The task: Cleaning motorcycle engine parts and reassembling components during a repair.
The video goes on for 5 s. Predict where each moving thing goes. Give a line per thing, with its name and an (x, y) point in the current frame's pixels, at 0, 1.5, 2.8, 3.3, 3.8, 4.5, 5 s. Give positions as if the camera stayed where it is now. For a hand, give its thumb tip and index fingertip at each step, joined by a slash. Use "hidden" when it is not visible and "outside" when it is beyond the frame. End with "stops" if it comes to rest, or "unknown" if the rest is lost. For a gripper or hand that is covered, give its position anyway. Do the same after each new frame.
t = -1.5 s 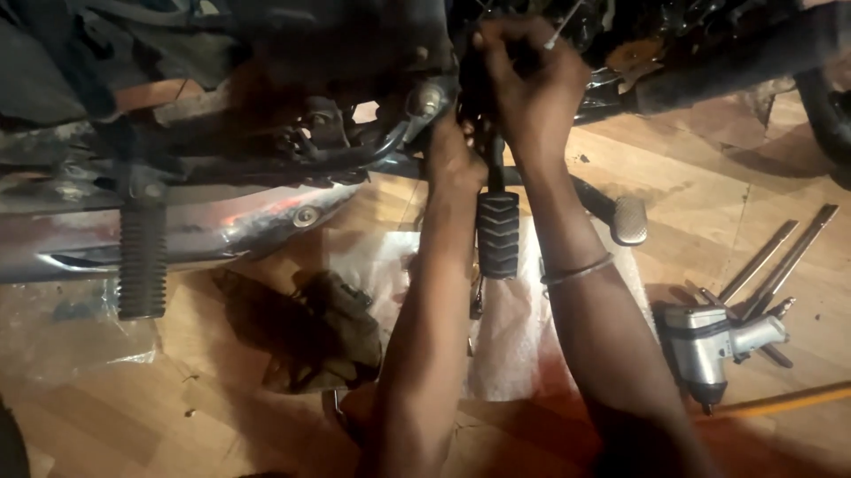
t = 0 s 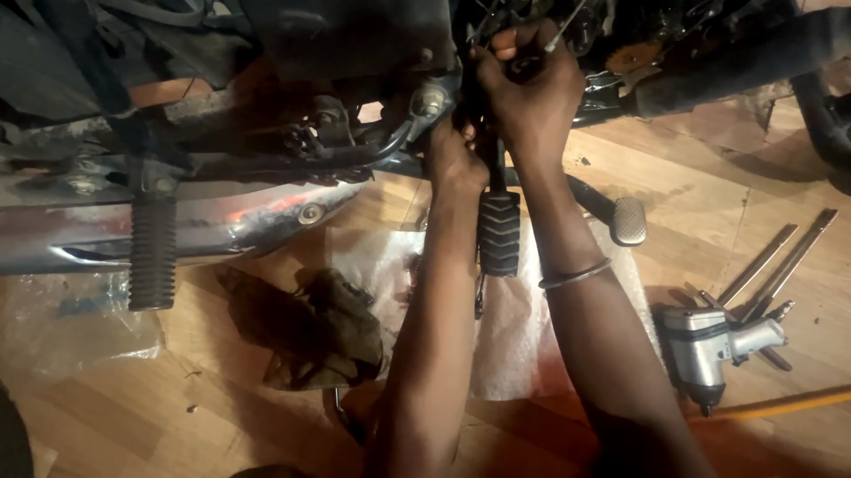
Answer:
left hand: (449, 96)/(462, 99) (453, 99)/(457, 105) (456, 100)/(467, 108) (454, 124)/(466, 136) (468, 190)/(469, 214) (475, 102)/(474, 97) (456, 67)/(463, 71)
right hand: (481, 52)/(503, 45) (480, 53)/(504, 45) (534, 73)/(533, 85) (498, 126)/(499, 121) (497, 208)/(488, 175) (508, 109)/(519, 93) (500, 75)/(518, 72)

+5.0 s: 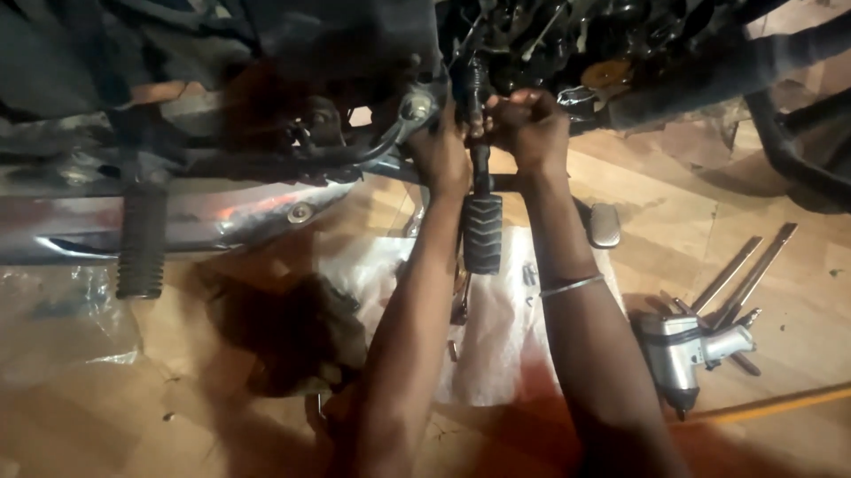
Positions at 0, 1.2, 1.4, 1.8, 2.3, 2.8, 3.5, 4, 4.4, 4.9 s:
left hand: (452, 93)/(458, 97) (451, 114)/(466, 131) (460, 120)/(469, 129) (472, 123)/(471, 120) (462, 120)/(470, 124) (474, 126)/(462, 108) (470, 114)/(458, 112) (497, 104)/(493, 115) (488, 112)/(473, 112) (489, 112)/(476, 107)
right hand: (492, 102)/(510, 100) (526, 94)/(550, 98) (530, 98)/(552, 98) (536, 112)/(563, 117) (526, 119)/(542, 109) (531, 124)/(538, 119) (528, 126)/(533, 120) (554, 122)/(555, 107) (544, 117)/(534, 105) (576, 127)/(562, 121)

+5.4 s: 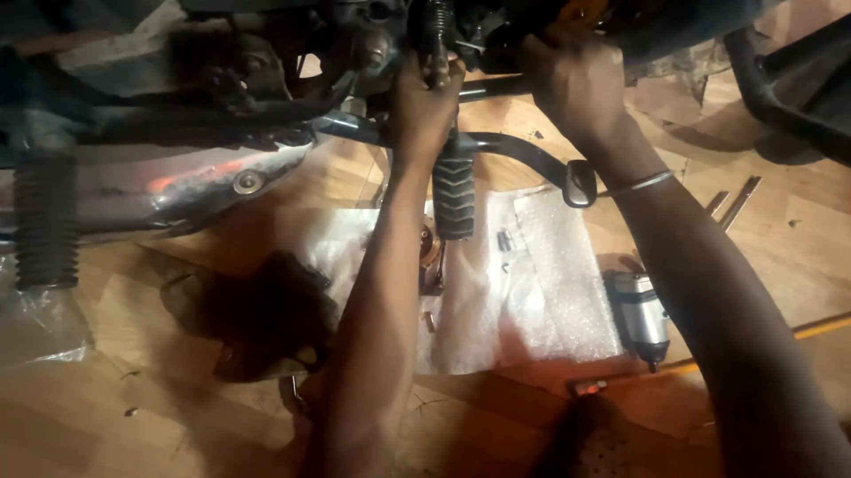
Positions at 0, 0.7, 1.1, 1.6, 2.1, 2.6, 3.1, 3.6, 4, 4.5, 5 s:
dirty olive-brown rag: (253, 316) (253, 316) (253, 316) (253, 316) (253, 316) (253, 316) (253, 316) (253, 316) (253, 316) (253, 316) (271, 325)
thin metal scraper blade: hidden hidden hidden hidden hidden hidden hidden hidden hidden (594, 132) (451, 299)
left hand: (460, 64)/(448, 65) (460, 63)/(447, 60) (463, 62)/(448, 60) (465, 61)/(453, 55) (465, 60)/(457, 63) (466, 63)/(461, 58) (471, 65)/(466, 62) (466, 64)/(455, 58) (461, 59)/(447, 47) (462, 139)/(472, 108) (284, 337)/(270, 308)
right hand: (530, 56)/(533, 56) (533, 62)/(534, 65) (529, 60)/(537, 64) (535, 67)/(537, 67) (539, 63)/(535, 62) (542, 68)/(533, 62) (553, 73)/(551, 74) (571, 85)/(565, 79) (577, 72)/(575, 63) (604, 142)/(614, 136) (461, 301)/(454, 293)

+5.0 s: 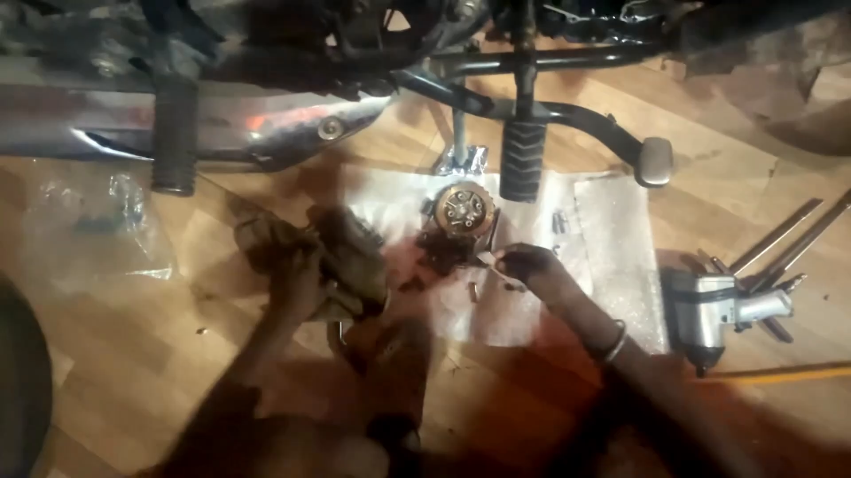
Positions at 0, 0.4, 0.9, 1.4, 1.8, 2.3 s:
dirty olive-brown rag: (319, 263) (282, 274) (343, 258) (281, 251) (347, 240) (349, 238)
thin metal scraper blade: (492, 263) (486, 274) (477, 290) (465, 312) (628, 41) (632, 30)
left hand: (330, 275)/(321, 247) (318, 295)/(313, 279) (330, 277)/(333, 262) (303, 331)/(308, 307) (353, 258)/(339, 230) (370, 284)/(360, 268)
right hand: (501, 266)/(496, 258) (396, 234)/(393, 223) (353, 290)/(361, 247) (487, 324)/(475, 305) (621, 58)/(645, 33) (624, 33)/(634, 18)

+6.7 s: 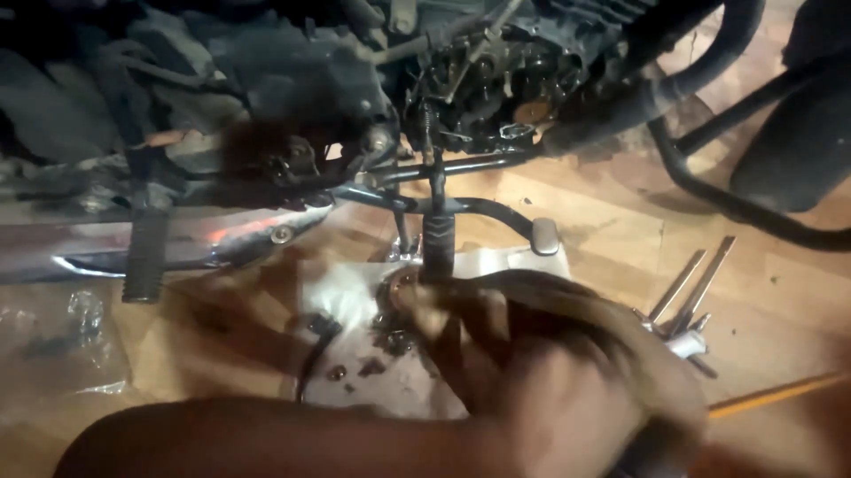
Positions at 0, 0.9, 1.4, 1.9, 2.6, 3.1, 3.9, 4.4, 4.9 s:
dirty olive-brown rag: (512, 339) (527, 185) (542, 215) (541, 219) (549, 210) (533, 229) (522, 232) (522, 236) (523, 227)
right hand: (520, 334)/(499, 301) (488, 179)/(494, 137) (569, 198)/(571, 175) (556, 220)/(582, 198) (496, 164)/(500, 128) (508, 171)/(514, 162) (499, 198)/(505, 138) (497, 198)/(511, 136) (522, 190)/(516, 175)

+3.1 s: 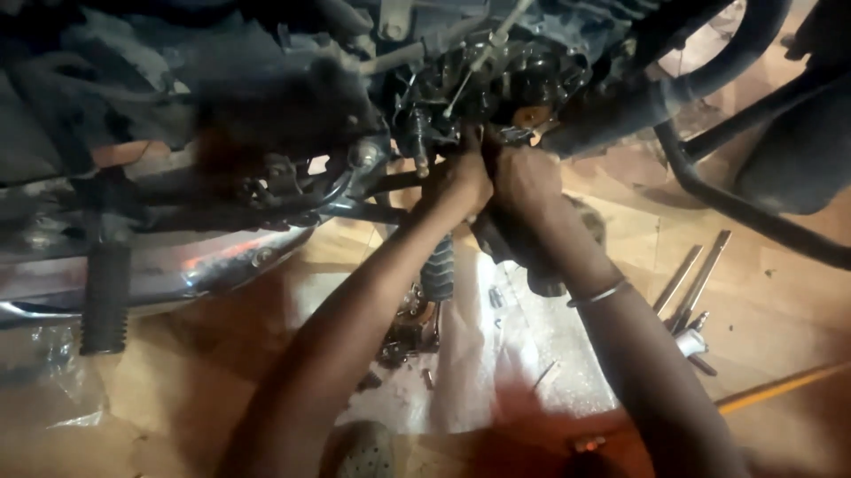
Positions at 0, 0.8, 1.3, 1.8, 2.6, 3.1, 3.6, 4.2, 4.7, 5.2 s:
dirty olive-brown rag: (525, 239) (514, 245) (514, 247) (516, 241) (510, 231) (506, 228) (507, 230) (492, 239) stops
left hand: (479, 172)/(469, 123) (480, 170)/(476, 126) (467, 179)/(468, 171) (485, 190)/(494, 158) (494, 162)/(492, 149) (494, 154)/(489, 147) (493, 143)/(488, 145) (485, 142)/(485, 137) (475, 180)/(471, 173) (484, 160)/(480, 149)
right hand: (499, 177)/(505, 167) (490, 212)/(496, 148) (488, 211)/(502, 145) (515, 205)/(508, 189) (524, 149)/(536, 144) (514, 139)/(533, 124) (516, 144)/(523, 134) (490, 196)/(503, 137) (491, 212)/(495, 178) (482, 209)/(499, 141)

